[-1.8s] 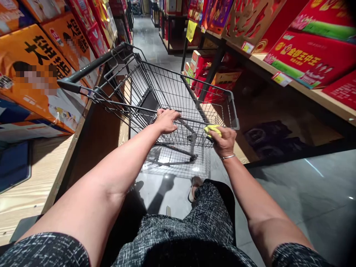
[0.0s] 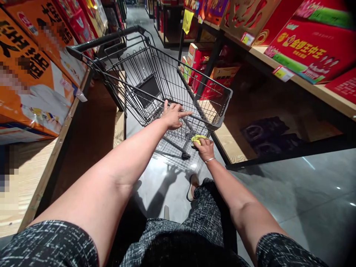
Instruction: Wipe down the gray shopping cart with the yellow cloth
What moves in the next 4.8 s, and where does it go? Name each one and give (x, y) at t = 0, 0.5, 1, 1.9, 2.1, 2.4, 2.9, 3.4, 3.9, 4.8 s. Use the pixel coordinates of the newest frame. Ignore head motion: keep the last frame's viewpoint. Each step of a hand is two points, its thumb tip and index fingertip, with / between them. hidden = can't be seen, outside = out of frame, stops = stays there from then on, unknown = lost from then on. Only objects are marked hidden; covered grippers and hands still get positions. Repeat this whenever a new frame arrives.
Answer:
gray wire shopping cart: (164, 94) (162, 93) (160, 94) (155, 102) (156, 104) (159, 103) (163, 102) (162, 103) (161, 106) (156, 103)
yellow cloth: (198, 139) (207, 134) (206, 135) (209, 145) (196, 153) (172, 159) (161, 165) (161, 162) (160, 146) (160, 161)
left hand: (182, 123)/(191, 113) (181, 123)/(189, 115) (175, 124)/(184, 119) (189, 147)/(186, 145) (185, 153)/(182, 153) (171, 149)/(169, 149) (155, 138)/(157, 142) (153, 135)/(151, 142) (152, 137)/(150, 141) (146, 136)/(148, 139)
right hand: (198, 145)/(193, 143) (207, 141)/(202, 136) (204, 143)/(197, 137) (206, 151)/(207, 143) (195, 161)/(193, 154) (173, 165)/(168, 164) (164, 169)/(160, 170) (163, 166)/(159, 167) (169, 150)/(161, 147) (163, 166)/(158, 167)

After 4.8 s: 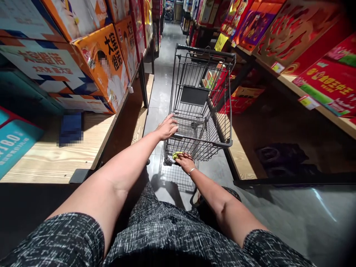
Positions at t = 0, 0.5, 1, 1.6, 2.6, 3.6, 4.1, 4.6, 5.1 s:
gray wire shopping cart: (194, 105) (195, 106) (197, 107) (199, 105) (201, 106) (195, 102) (194, 101) stops
yellow cloth: (178, 156) (190, 137) (183, 151) (190, 159) (201, 135) (185, 150) (190, 136) (189, 139) (208, 124)
left hand: (178, 129)/(177, 133) (175, 120)/(175, 122) (175, 117)/(175, 117) (175, 116)/(175, 117) (188, 131)/(188, 130) (189, 129)/(188, 129) (182, 123)/(180, 125) (180, 120)/(181, 124) (184, 121)/(182, 125)
right hand: (180, 161)/(176, 161) (191, 143)/(188, 141) (183, 157)/(181, 156) (193, 163)/(188, 162) (204, 142)/(198, 135) (184, 157)/(181, 157) (189, 143)/(185, 140) (188, 145)/(183, 142) (210, 127)/(205, 123)

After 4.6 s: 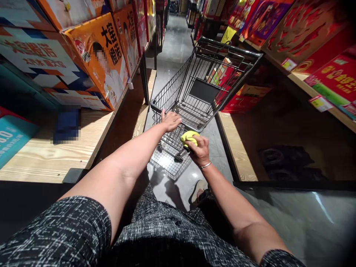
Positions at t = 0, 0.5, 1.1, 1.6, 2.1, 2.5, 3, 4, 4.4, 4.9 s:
gray wire shopping cart: (195, 97) (194, 97) (198, 97) (197, 97) (192, 99) (193, 104) (196, 109) (199, 114) (200, 113) (200, 110)
yellow cloth: (189, 139) (210, 123) (202, 127) (181, 147) (190, 129) (182, 141) (224, 120) (169, 150) (177, 135) (173, 131)
left hand: (181, 118)/(181, 122) (185, 119)/(182, 123) (194, 125)/(193, 131) (185, 124)/(183, 130) (178, 131)/(177, 137) (173, 132)/(169, 140) (168, 132)/(162, 140) (172, 137)/(174, 136) (165, 128)/(164, 134) (168, 137)/(168, 132)
right hand: (189, 145)/(184, 141) (212, 126)/(207, 122) (199, 131)/(201, 124) (182, 153)/(179, 148) (189, 138)/(189, 129) (178, 148)/(176, 142) (222, 121)/(222, 117) (169, 159)/(165, 158) (175, 142)/(171, 138) (172, 138)/(178, 124)

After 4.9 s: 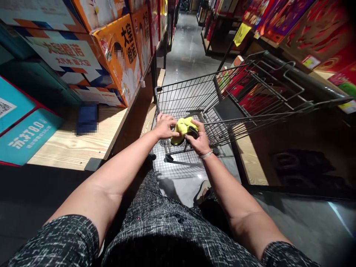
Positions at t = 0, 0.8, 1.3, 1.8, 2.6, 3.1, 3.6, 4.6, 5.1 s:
gray wire shopping cart: (212, 108) (211, 109) (208, 110) (203, 110) (205, 108) (204, 108) (202, 108) (203, 108) (205, 106)
yellow cloth: (184, 128) (183, 144) (184, 116) (232, 116) (245, 116) (201, 116) (178, 139) (199, 130) (195, 138)
left hand: (178, 135)/(178, 129) (176, 133)/(183, 122) (171, 131)/(177, 125) (168, 127)/(177, 119) (172, 126)/(177, 118) unknown
right hand: (183, 135)/(190, 122) (186, 149)/(181, 144) (185, 128)/(178, 119) (231, 122)/(229, 113) (245, 122)/(243, 113) (199, 122)/(197, 114) (176, 146)/(173, 146) (202, 134)/(196, 131) (196, 145)/(192, 142)

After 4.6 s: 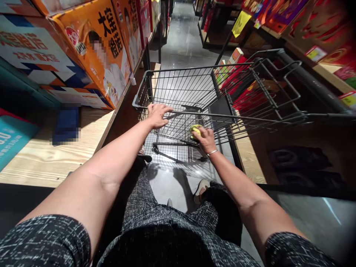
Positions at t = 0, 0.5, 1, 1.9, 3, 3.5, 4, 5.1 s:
yellow cloth: (195, 131) (192, 139) (260, 112) (267, 115) (194, 134) (199, 139) (203, 143) (265, 129)
left hand: (166, 121)/(174, 112) (170, 120)/(176, 109) (188, 125)/(196, 111) (186, 122)/(193, 112) (185, 124)/(192, 112) (183, 121)/(190, 111) (182, 120)/(190, 110) (184, 118)/(188, 107)
right hand: (199, 136)/(193, 132) (193, 146)/(188, 143) (253, 122)/(257, 109) (260, 124)/(262, 114) (198, 139)/(192, 136) unknown

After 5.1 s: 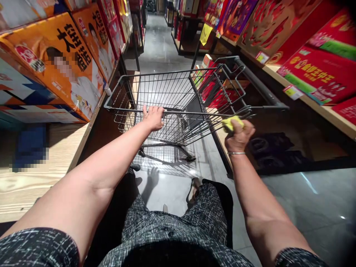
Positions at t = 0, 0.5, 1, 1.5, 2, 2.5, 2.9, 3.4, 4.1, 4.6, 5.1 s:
gray wire shopping cart: (177, 108) (177, 109) (174, 109) (177, 112) (171, 116) (167, 114) (160, 113) (161, 114) (149, 120) (150, 116) (146, 116)
yellow cloth: (233, 123) (218, 125) (270, 99) (254, 114) (229, 132) (189, 161) (158, 123) (151, 166) (179, 101) (202, 96) (198, 103)
left hand: (163, 123)/(165, 112) (180, 126)/(186, 112) (178, 124)/(184, 112) (167, 128)/(176, 108) (182, 140)/(191, 124) (158, 134)/(168, 123) (159, 140)/(163, 117) (152, 138)/(158, 118) (155, 136)/(143, 106) (155, 142)/(157, 116) (151, 145)/(149, 113)
right hand: (229, 131)/(229, 120) (218, 132)/(213, 125) (270, 108)/(265, 98) (259, 117)/(250, 110) unknown

